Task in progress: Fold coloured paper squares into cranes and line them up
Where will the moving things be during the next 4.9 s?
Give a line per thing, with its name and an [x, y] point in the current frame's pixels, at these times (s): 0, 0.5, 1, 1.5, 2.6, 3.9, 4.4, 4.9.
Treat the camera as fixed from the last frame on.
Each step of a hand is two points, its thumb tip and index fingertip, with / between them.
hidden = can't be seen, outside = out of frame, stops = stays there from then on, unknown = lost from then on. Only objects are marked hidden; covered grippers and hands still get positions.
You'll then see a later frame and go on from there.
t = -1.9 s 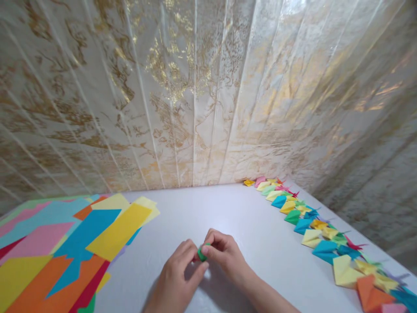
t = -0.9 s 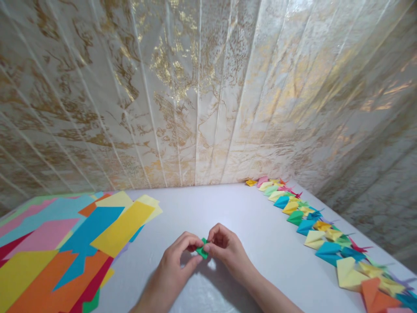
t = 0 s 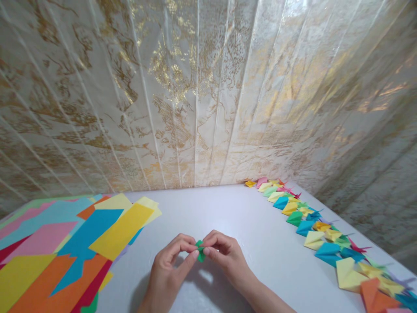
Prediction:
green paper crane: [200, 250] [200, 253] [200, 253] [204, 241] [199, 256] [200, 248] [198, 248] [199, 242]
left hand: [195, 252]/[194, 260] [198, 249]/[187, 243] [195, 250]/[188, 246] [195, 247]/[198, 250] [201, 248]/[200, 268] [204, 252]/[204, 258] [198, 253]/[197, 245] [190, 241]/[189, 246]
right hand: [204, 249]/[202, 253] [202, 250]/[205, 239] [198, 253]/[201, 254] [204, 246]/[209, 247] [201, 264]/[203, 266] [200, 252]/[207, 245] [200, 251]/[200, 250] [206, 240]/[208, 245]

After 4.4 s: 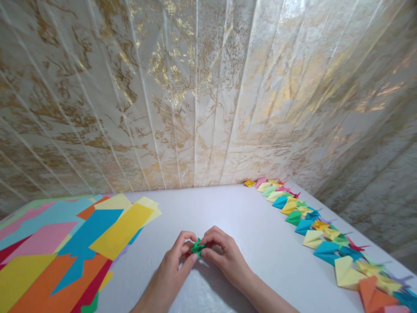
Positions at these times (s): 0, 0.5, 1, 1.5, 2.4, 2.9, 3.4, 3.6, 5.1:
green paper crane: [197, 248] [198, 242] [199, 247] [201, 248] [200, 244] [200, 249] [199, 252] [198, 253] [253, 188]
left hand: [198, 253]/[197, 245] [190, 241]/[189, 246] [203, 250]/[199, 244] [201, 251]/[205, 256] [195, 244]/[200, 245] [193, 255]/[198, 240] [188, 254]/[195, 239] [186, 255]/[195, 240] [193, 258]/[198, 238]
right hand: [199, 250]/[199, 249] [205, 239]/[208, 244] [208, 239]/[211, 241] [201, 248]/[207, 253] [205, 243]/[199, 242] [211, 246]/[200, 233] [211, 254]/[199, 233] [209, 256]/[198, 233] [256, 182]/[259, 179]

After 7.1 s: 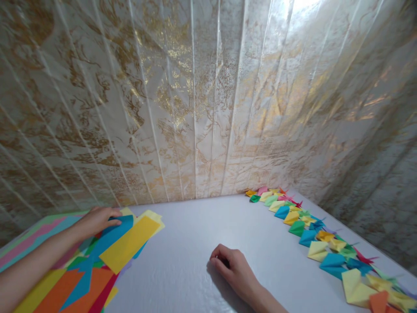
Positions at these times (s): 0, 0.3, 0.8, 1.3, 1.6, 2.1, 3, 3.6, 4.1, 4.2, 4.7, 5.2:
blue paper sheet: [108, 233] [109, 232] [110, 233] [109, 233] [110, 226] [206, 250] [209, 250] [207, 254] [207, 254] [207, 254] [209, 253] [210, 249]
left hand: [125, 217]/[125, 213] [122, 223]/[132, 213] [123, 222]/[129, 216] [122, 222]/[119, 226] [119, 211]/[121, 210] [206, 276]/[208, 275] [208, 289]/[208, 266] [213, 305]/[210, 267] [213, 303]/[210, 267] [211, 299]/[210, 268] [198, 281]/[205, 272] [199, 290]/[196, 261]
right hand: [215, 260]/[212, 266] [215, 261]/[211, 267] [215, 261]/[211, 267] [215, 261]/[211, 268] [215, 262]/[211, 268] [224, 275]/[215, 266] [216, 245]/[215, 244] [218, 245]/[215, 245] [218, 244]/[214, 244] [217, 247]/[213, 241] [219, 268]/[210, 252] [237, 271]/[212, 255]

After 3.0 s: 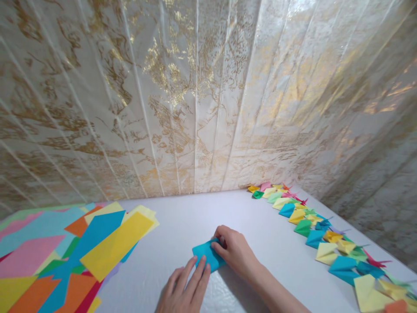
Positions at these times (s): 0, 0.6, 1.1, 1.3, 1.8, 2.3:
left hand: [207, 296]/[207, 269] outside/[209, 272] [212, 312]/[210, 272] [210, 307]/[209, 272] [196, 286]/[203, 275] [197, 297]/[193, 264]
right hand: [216, 245]/[215, 245] [218, 246]/[214, 245] [218, 245]/[214, 245] [218, 248]/[212, 242] [219, 273]/[209, 254] [240, 278]/[212, 259]

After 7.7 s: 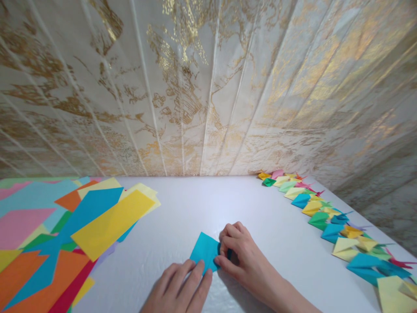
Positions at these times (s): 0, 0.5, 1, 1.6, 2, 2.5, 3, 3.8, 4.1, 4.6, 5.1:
blue paper sheet: [206, 254] [205, 254] [207, 252] [203, 261] [207, 268] [205, 263] stops
left hand: [199, 290]/[209, 275] [199, 287]/[210, 277] [202, 288]/[211, 276] [211, 310]/[215, 278] [206, 296]/[216, 289] [198, 268]/[196, 280] [197, 258]/[201, 269] [196, 259]/[199, 268] [196, 266]/[202, 267] [195, 266]/[202, 267] [197, 265]/[198, 274]
right hand: [216, 259]/[223, 264] [217, 259]/[224, 264] [227, 268]/[218, 255] [229, 269]/[214, 277] [228, 274]/[214, 279] [221, 295]/[218, 301] [223, 296]/[210, 302] [214, 301]/[208, 300] [214, 299]/[209, 298] [216, 295]/[205, 297] [222, 303]/[208, 302]

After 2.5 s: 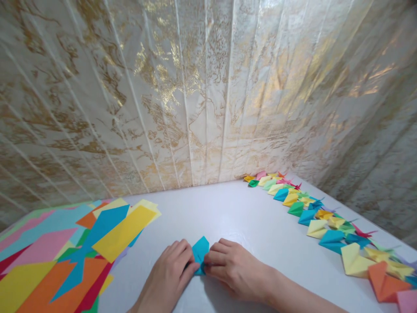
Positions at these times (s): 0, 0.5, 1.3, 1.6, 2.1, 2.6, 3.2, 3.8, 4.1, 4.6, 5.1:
blue paper sheet: [199, 255] [202, 252] [202, 254] [200, 253] [201, 254] [201, 254] [202, 253] [200, 255] [199, 253] [198, 256] [202, 263]
left hand: [194, 260]/[193, 269] [193, 252]/[197, 261] [193, 254]/[196, 261] [193, 259]/[198, 260] [192, 259]/[198, 260] [194, 259]/[196, 266] [193, 256]/[196, 264] [191, 258]/[195, 264] [189, 261]/[195, 264] [178, 272]/[196, 270] [191, 271]/[203, 260]
right hand: [213, 276]/[210, 281] [214, 275]/[204, 281] [207, 281]/[203, 281] [207, 279]/[203, 279] [208, 276]/[200, 279] [212, 279]/[202, 281] [213, 282]/[204, 283] [211, 282]/[204, 285] [206, 289]/[195, 277] [221, 262]/[203, 264] [216, 269]/[200, 274]

